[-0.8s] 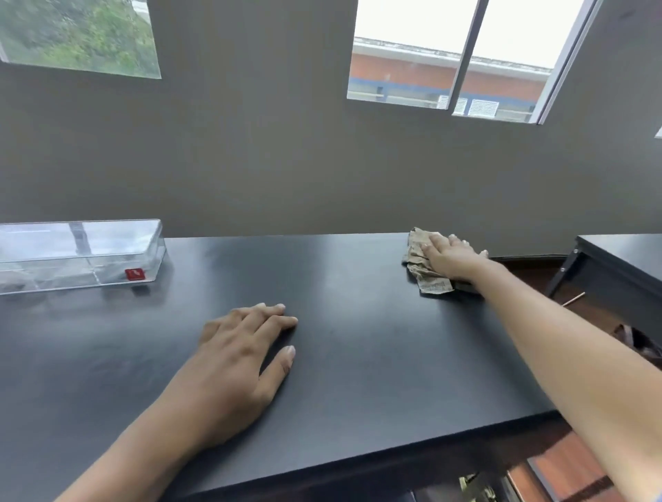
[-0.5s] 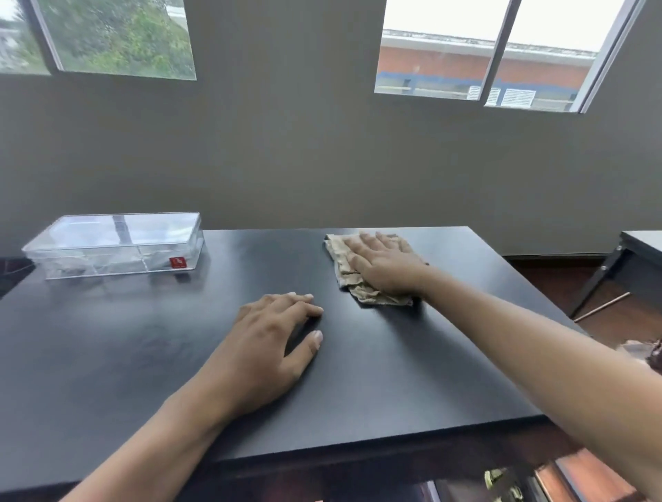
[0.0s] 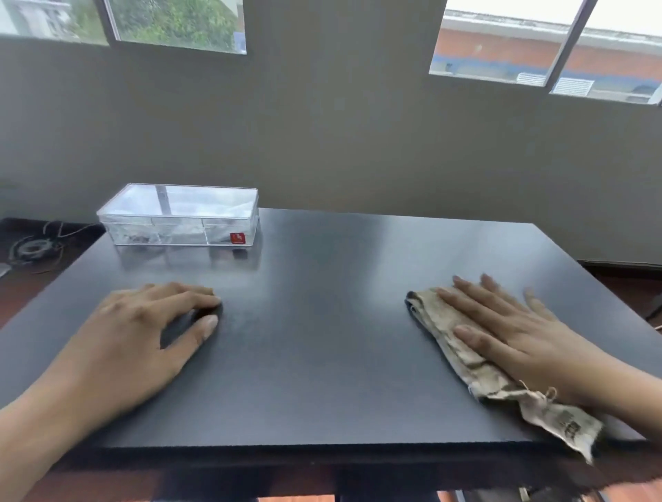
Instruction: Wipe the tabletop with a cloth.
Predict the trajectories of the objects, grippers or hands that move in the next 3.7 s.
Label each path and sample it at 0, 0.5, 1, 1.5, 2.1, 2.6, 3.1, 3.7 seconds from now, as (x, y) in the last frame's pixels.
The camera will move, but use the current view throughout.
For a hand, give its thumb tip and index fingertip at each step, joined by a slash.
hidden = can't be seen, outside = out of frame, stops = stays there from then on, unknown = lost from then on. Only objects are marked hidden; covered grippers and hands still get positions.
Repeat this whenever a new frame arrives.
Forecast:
beige cloth: (486, 357) (345, 234) (363, 326) (149, 348) (136, 354) (305, 289) (650, 324) (578, 357)
left hand: (214, 317)/(222, 306) (200, 325)/(214, 307) (172, 331)/(183, 325) (19, 356)/(26, 342) (95, 308)/(70, 305) (232, 235)/(221, 218) (568, 265)/(572, 236) (583, 335)/(549, 310)
right hand: (467, 330)/(445, 287) (325, 216)/(328, 206) (330, 307)/(342, 270) (90, 333)/(140, 288) (163, 302)/(169, 287) (375, 231)/(367, 223) outside (597, 318)/(597, 296)

